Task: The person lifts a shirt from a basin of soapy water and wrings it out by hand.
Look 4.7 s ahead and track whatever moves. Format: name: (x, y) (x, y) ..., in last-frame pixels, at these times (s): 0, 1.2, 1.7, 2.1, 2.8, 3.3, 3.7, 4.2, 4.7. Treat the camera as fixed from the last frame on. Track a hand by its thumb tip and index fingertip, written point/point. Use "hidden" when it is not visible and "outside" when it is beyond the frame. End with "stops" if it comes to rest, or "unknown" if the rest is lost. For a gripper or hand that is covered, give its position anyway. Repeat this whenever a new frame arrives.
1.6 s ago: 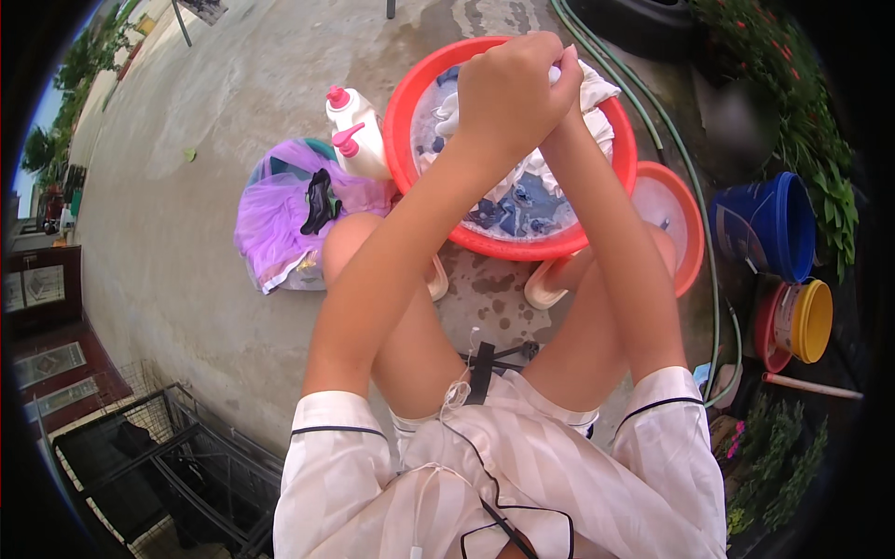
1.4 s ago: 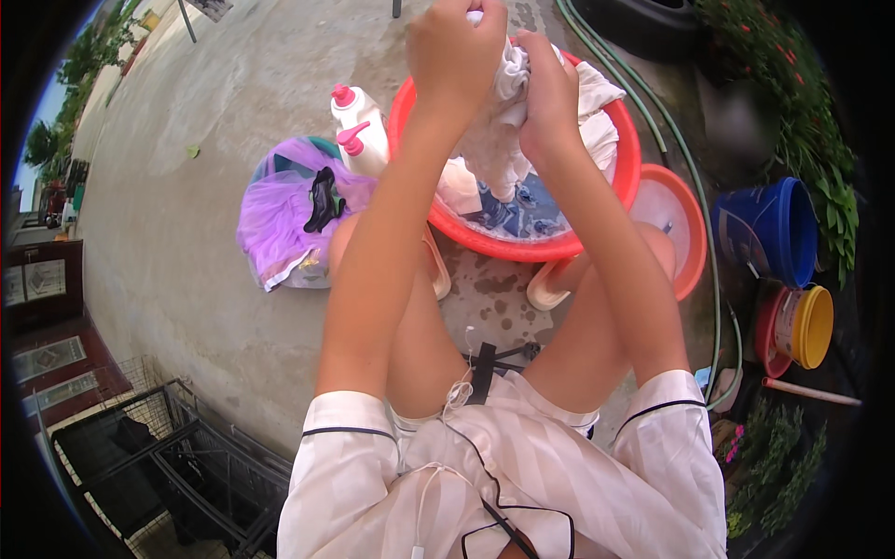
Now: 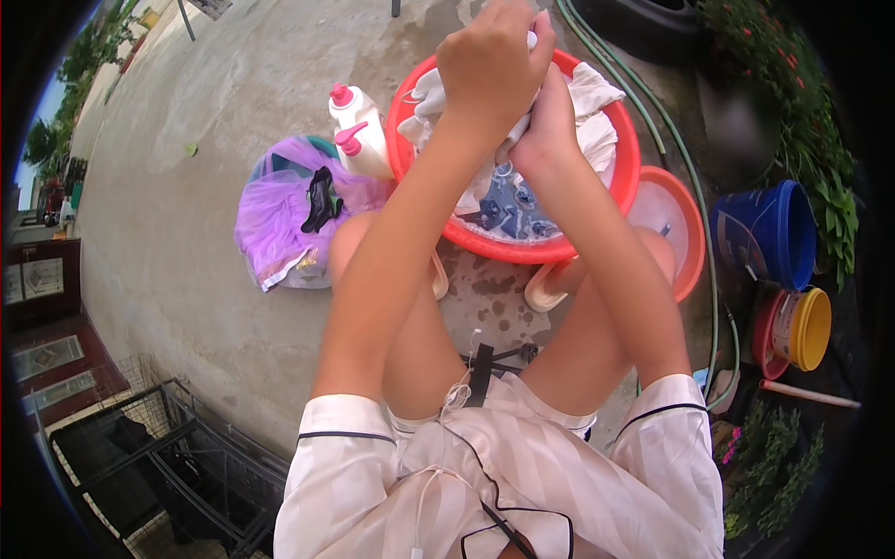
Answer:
white shirt: (512, 133) (528, 159) (513, 126) (516, 136) (523, 116) (530, 158) (507, 122) (508, 118) (523, 152)
left hand: (547, 28)/(520, 33) (569, 39)/(543, 48) (530, 1)/(510, 8) (544, 14)/(521, 26) (526, 12)/(507, 21) (565, 39)/(537, 50) (510, 6)/(491, 28) (504, 1)/(487, 23) (553, 30)/(530, 41)
right hand: (532, 53)/(499, 52) (553, 36)/(529, 36) (542, 36)/(521, 39) (547, 31)/(529, 37) (546, 32)/(527, 35) (551, 36)/(534, 38) (525, 43)/(512, 49) (529, 37)/(514, 44) (548, 33)/(531, 39)

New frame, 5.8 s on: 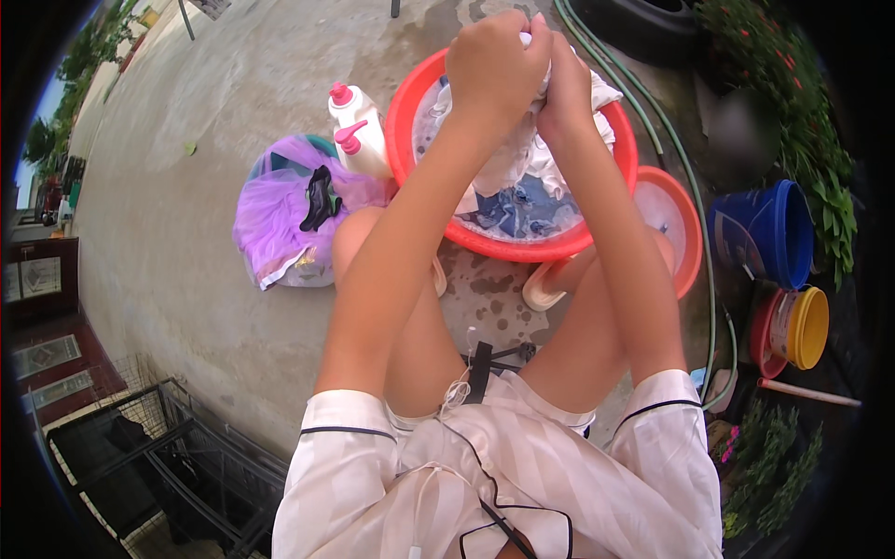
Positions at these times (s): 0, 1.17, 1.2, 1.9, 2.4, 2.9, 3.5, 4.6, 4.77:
white shirt: (519, 143) (499, 116) (503, 120) (511, 120) (531, 105) (554, 109) (577, 83) (534, 93) (518, 113)
left hand: (542, 21)/(520, 40) (499, 2)/(483, 18) (508, 9)/(486, 20) (515, 4)/(501, 21) (530, 12)/(517, 2) (581, 105)/(570, 84) (551, 56)/(555, 52) (499, 5)/(523, 15) (476, 1)/(500, 10)
right hand: (541, 33)/(529, 40) (523, 36)/(506, 39) (525, 35)/(508, 38) (537, 32)/(521, 38) (570, 19)/(556, 27) (657, 7)/(653, 24) (719, 35)/(697, 19) (532, 20)/(546, 12) (492, 44)/(525, 16)

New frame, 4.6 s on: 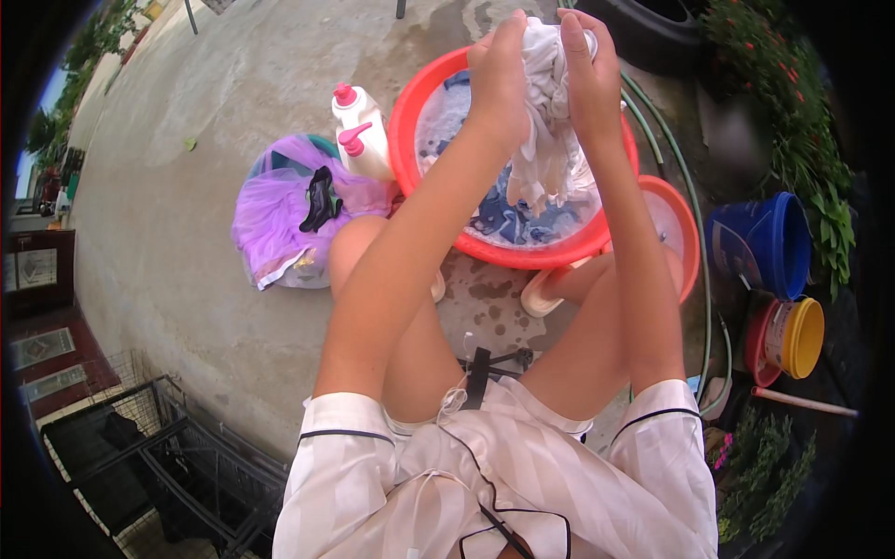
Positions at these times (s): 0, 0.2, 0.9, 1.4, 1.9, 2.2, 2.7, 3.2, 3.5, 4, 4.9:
white shirt: (547, 105) (529, 123) (546, 104) (514, 101) (574, 125) (518, 102) (548, 96) (570, 90) (528, 101) (587, 112) (550, 103)
left hand: (516, 14)/(539, 25) (493, 8)/(516, 19) (530, 13)/(548, 34) (498, 12)/(513, 33) (578, 40)/(578, 68) (503, 6)/(518, 37) (533, 13)/(540, 41) (559, 28)/(561, 62) (508, 1)/(522, 37) (581, 43)/(578, 76) (538, 31)/(545, 66)
right hand: (550, 31)/(561, 23) (509, 54)/(541, 26) (555, 34)/(576, 28) (508, 68)/(533, 48) (603, 32)/(605, 35) (524, 63)/(540, 48) (584, 18)/(588, 19) (600, 27)/(598, 20) (556, 33)/(566, 24) (595, 31)/(595, 28) (579, 28)/(579, 31)

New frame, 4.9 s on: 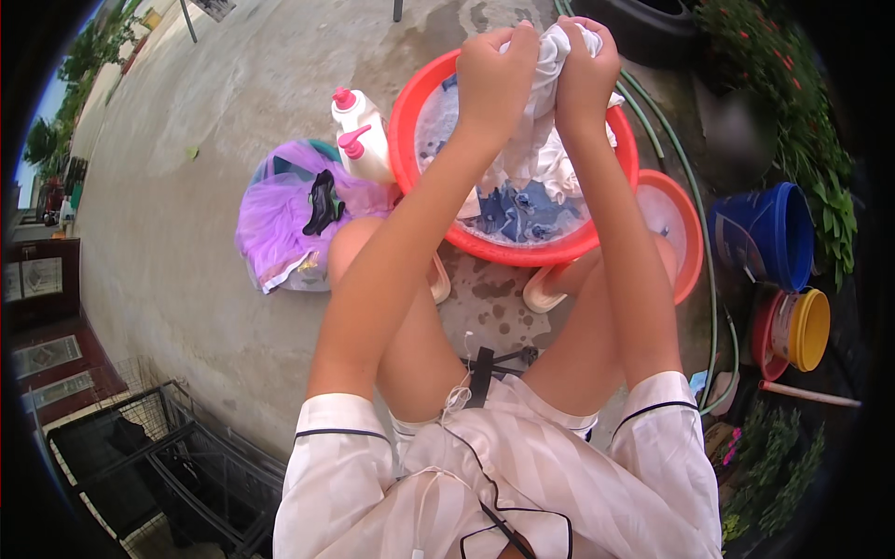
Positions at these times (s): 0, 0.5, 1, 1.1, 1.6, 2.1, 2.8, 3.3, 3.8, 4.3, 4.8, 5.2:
white shirt: (540, 98) (540, 95) (499, 103) (529, 100) (501, 110) (510, 113) (524, 131) (510, 194) (493, 120) (542, 105) (558, 85) (540, 102)
left hand: (522, 27)/(532, 62) (521, 26)/(534, 54) (478, 11)/(500, 35) (500, 11)/(521, 41) (465, 11)/(476, 9) (475, 8)/(489, 13) (524, 24)/(508, 16) (574, 43)/(578, 62) outside/(520, 8) (546, 33)/(544, 50) (554, 9)/(562, 10) outside
right hand: (564, 22)/(566, 25) (560, 23)/(563, 24) (509, 39)/(517, 32) (537, 27)/(542, 24) (494, 29)/(503, 19) (498, 42)/(491, 34) (516, 46)/(502, 45) (532, 64)/(507, 62) (504, 61)/(488, 62) (567, 28)/(556, 26) (594, 17)/outside (549, 23)/(543, 21)

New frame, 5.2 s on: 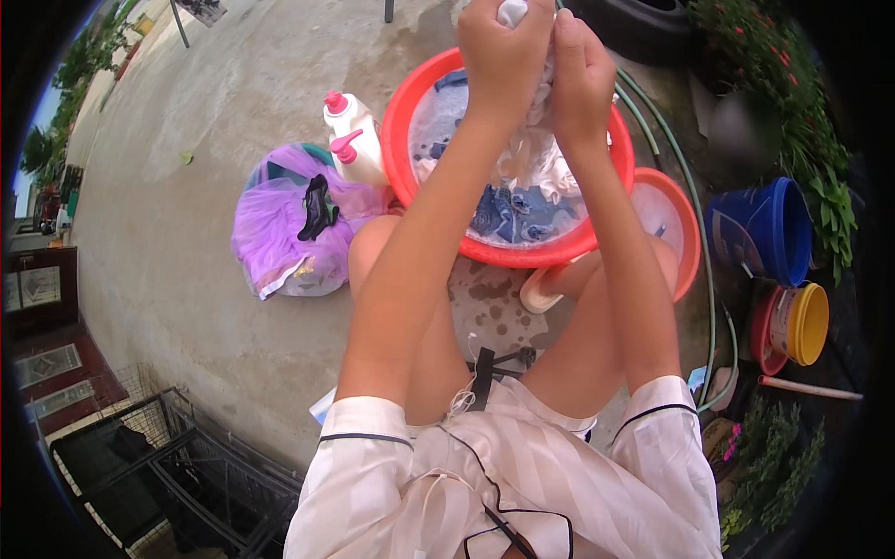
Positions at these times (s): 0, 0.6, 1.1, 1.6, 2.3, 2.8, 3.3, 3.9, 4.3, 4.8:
white shirt: (538, 105) (580, 98) (558, 128) (542, 145) (561, 144) (538, 108) (545, 90) (549, 96) (525, 117) (515, 111)
left hand: outside (565, 25)/(562, 19) (576, 21)/(568, 47) (580, 34)/(557, 83) (567, 39)/(557, 66) (511, 1)/outside outside (530, 5)/(525, 16) (528, 4)/(528, 2) outside/(494, 0)
right hand: (547, 25)/(540, 22) (661, 17)/(626, 8) (606, 27)/(590, 1) (592, 37)/(578, 7) (576, 23)/(553, 4) (556, 31)/(536, 30) (598, 22)/(582, 24) (570, 17)/(547, 29) (559, 21)/(539, 30) (533, 24)/(521, 43)

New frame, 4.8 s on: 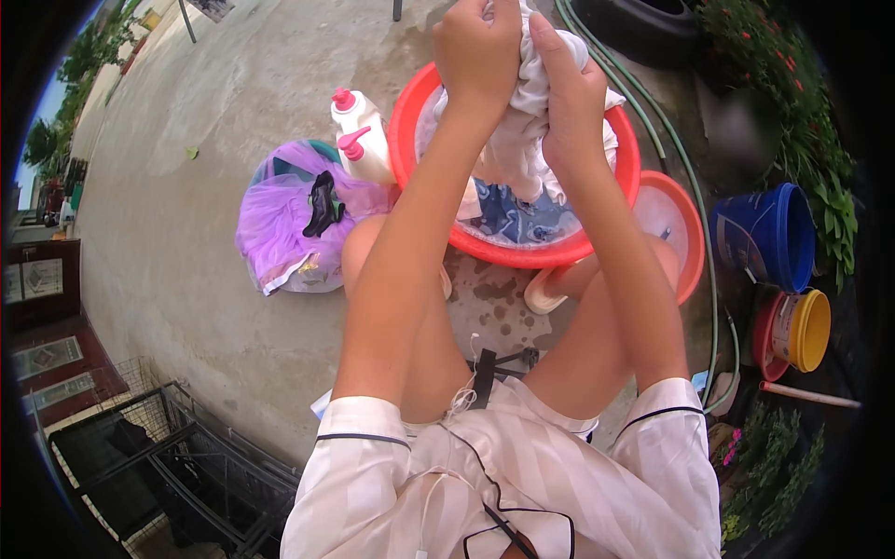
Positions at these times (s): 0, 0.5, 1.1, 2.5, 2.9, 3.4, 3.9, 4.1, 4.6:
white shirt: (524, 109) (533, 119) (614, 57) (618, 55) (606, 50) (594, 67) (599, 48) (616, 51) (599, 50)
left hand: outside (549, 24)/(533, 35) (607, 47)/(584, 54) (596, 53)/(581, 67) (571, 23)/(553, 48) (618, 76)/(604, 84) (570, 25)/(554, 48) (591, 44)/(576, 70) (554, 13)/(548, 40)
right hand: (544, 23)/(531, 41) (599, 32)/(556, 30) (631, 40)/(595, 37) (635, 36)/(592, 32) (628, 41)/(594, 24) (632, 41)/(596, 38) (635, 44)/(610, 33) (648, 49)/(618, 28) (640, 40)/(624, 44)

